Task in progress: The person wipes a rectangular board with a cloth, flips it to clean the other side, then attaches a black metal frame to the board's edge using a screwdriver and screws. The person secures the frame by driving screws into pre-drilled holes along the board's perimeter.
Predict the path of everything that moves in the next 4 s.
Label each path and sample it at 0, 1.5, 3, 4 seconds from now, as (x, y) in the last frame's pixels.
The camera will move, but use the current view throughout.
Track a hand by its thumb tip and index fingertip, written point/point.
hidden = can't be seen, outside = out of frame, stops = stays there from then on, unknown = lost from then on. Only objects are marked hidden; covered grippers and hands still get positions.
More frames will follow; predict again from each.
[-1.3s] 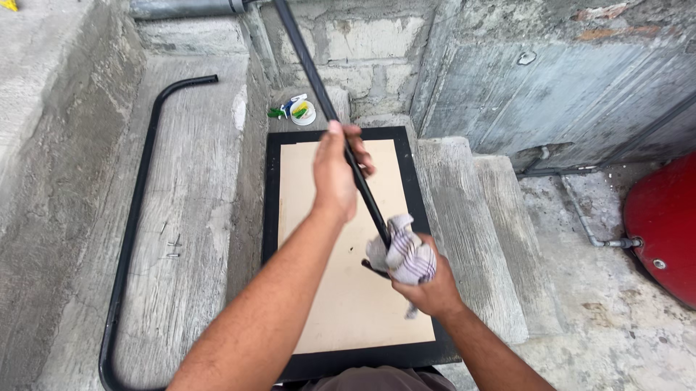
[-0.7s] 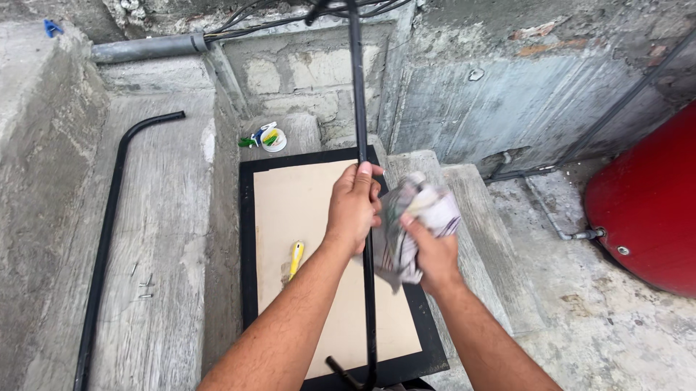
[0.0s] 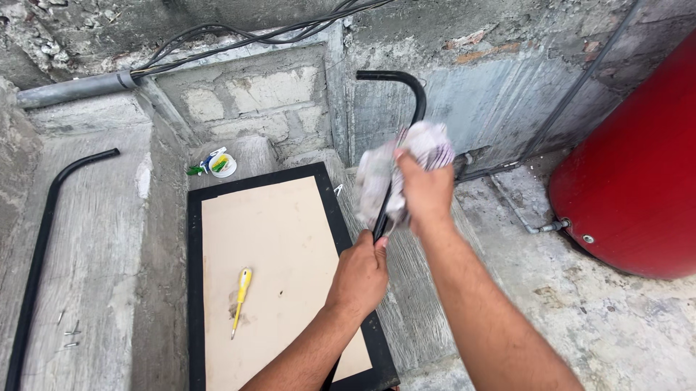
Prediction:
black bent metal tube frame: (376, 234) (116, 319) (91, 297) (91, 297)
checkered cloth: (402, 168) (309, 240) (305, 247) (242, 213)
left hand: (385, 237)/(378, 250) (164, 267)/(146, 275) (190, 257)/(169, 249) (249, 261)/(230, 251)
right hand: (400, 152)/(408, 142) (304, 220)/(310, 207) (289, 245)/(311, 233) (246, 233)/(248, 204)

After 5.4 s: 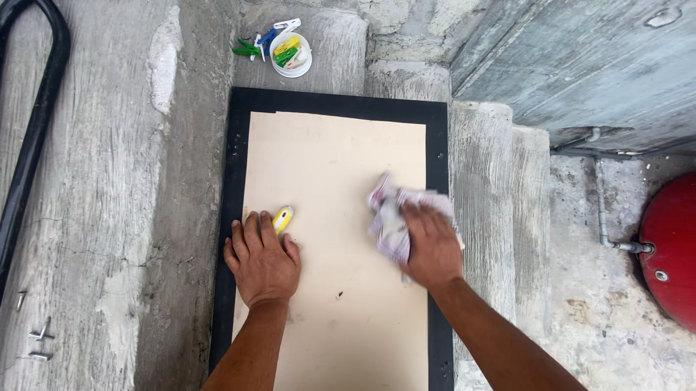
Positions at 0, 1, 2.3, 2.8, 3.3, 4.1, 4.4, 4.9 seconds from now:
checkered cloth: (398, 217) (418, 238) (426, 386) outside outside (268, 177) (266, 133) (271, 196)
left hand: (285, 239)/(262, 215) (286, 234)/(262, 212) (283, 232)/(259, 210) (288, 232)/(263, 211) (288, 232)/(264, 211) (303, 255)/(285, 226) stops
right hand: (398, 257)/(405, 209) (414, 261)/(436, 225) outside/(434, 366) outside outside (277, 198)/(264, 160) (277, 151)/(249, 116) (290, 213)/(261, 198)

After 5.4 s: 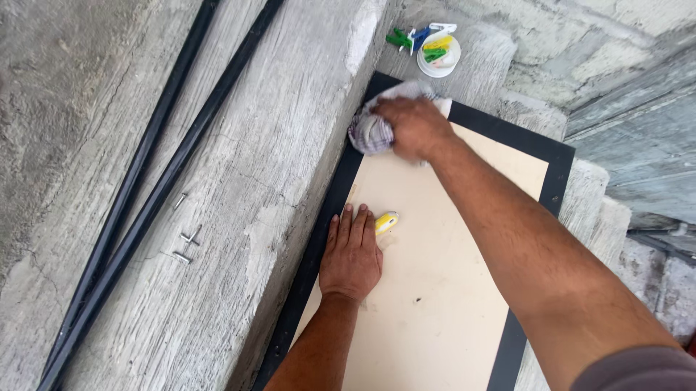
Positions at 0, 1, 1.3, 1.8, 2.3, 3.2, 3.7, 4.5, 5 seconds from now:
checkered cloth: (383, 123) (363, 173) (331, 262) (307, 346) outside outside outside outside outside
yellow screwdriver: (384, 225) (392, 259) (399, 312) outside outside (356, 329) (362, 328) (360, 339) (364, 340)
left hand: (375, 243)/(366, 209) (373, 266)/(374, 240) (395, 320)/(390, 287) outside/(390, 365) outside (348, 317)/(345, 289) (349, 319)/(342, 279) (334, 320)/(343, 296) (339, 323)/(343, 295)
right hand: (397, 138)/(377, 107) (381, 187)/(359, 155) (353, 270)/(318, 250) (334, 352)/(293, 335) outside outside outside outside outside

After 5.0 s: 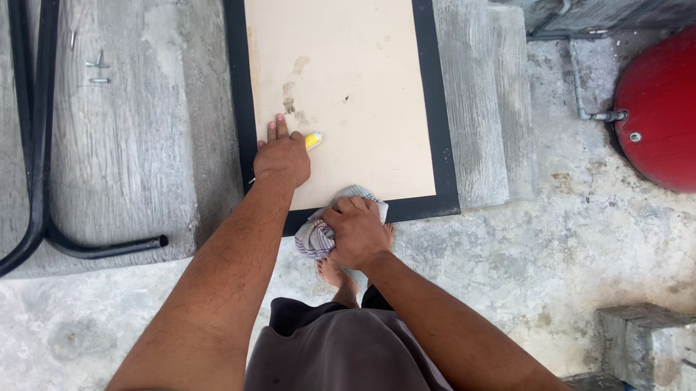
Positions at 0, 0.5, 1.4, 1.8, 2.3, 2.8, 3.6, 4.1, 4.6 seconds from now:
checkered cloth: (328, 226) (411, 195) (378, 64) outside (421, 2) (407, 45) (373, 112) (422, 114) (394, 157)
yellow screwdriver: (310, 142) (316, 145) (325, 54) stops
left hand: (293, 154)/(291, 138) (302, 154)/(297, 141) (322, 69)/(302, 48) stops
right hand: (333, 251)/(330, 221) (407, 208)/(430, 181) (383, 61)/(400, 24) outside (419, 5)/outside (403, 44)/(424, 15) (375, 128)/(393, 85) (425, 120)/(446, 88) (401, 164)/(410, 122)

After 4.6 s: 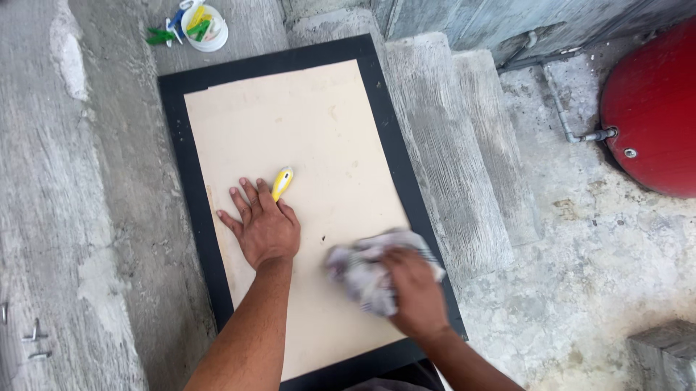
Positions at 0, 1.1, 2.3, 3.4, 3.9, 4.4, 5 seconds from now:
checkered cloth: (375, 269) (304, 245) (399, 361) outside outside stops
yellow screwdriver: (281, 185) (263, 183) (270, 201) outside outside outside outside
left hand: (281, 204)/(257, 182) (261, 197)/(240, 181) (258, 216)/(250, 193) outside outside (177, 279)/(112, 258) (236, 284)/(186, 296)
right hand: (383, 296)/(383, 255) (318, 272)/(298, 235) (394, 382)/(380, 354) outside (362, 238)/(383, 215) (389, 226)/(413, 218) (409, 212)/(407, 221)

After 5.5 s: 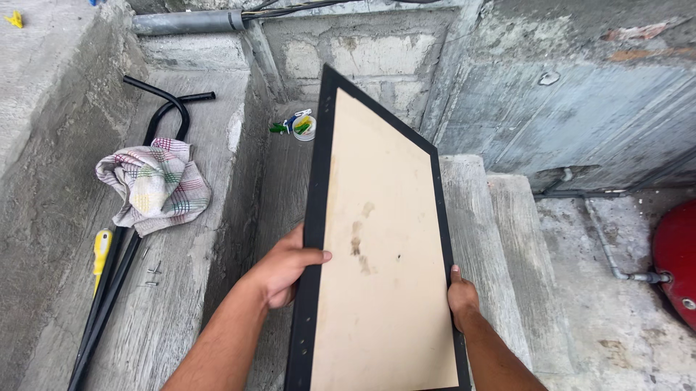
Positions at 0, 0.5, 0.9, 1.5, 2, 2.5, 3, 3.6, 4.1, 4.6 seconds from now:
rectangular black and beige board: (386, 239) (447, 226) (453, 251) (503, 222) (382, 250) (365, 252) (361, 250) (354, 241) stops
left hand: (327, 255)/(331, 224) (451, 242)/(450, 182) (499, 277)/(476, 220) (366, 233)/(352, 245) (290, 259)/(285, 279) (283, 269)/(272, 283) (297, 274)/(268, 277) (344, 277)/(309, 251) (331, 261)/(303, 240) (329, 257)/(298, 238)
right hand: (457, 268)/(451, 283) (493, 159)/(443, 183) (466, 206)/(476, 207) (609, 157)/(599, 150) (461, 223)/(462, 222) (432, 230)/(437, 232) (430, 231)/(449, 234) (409, 230)/(435, 208) (370, 206)/(397, 181) (412, 213)/(448, 217)

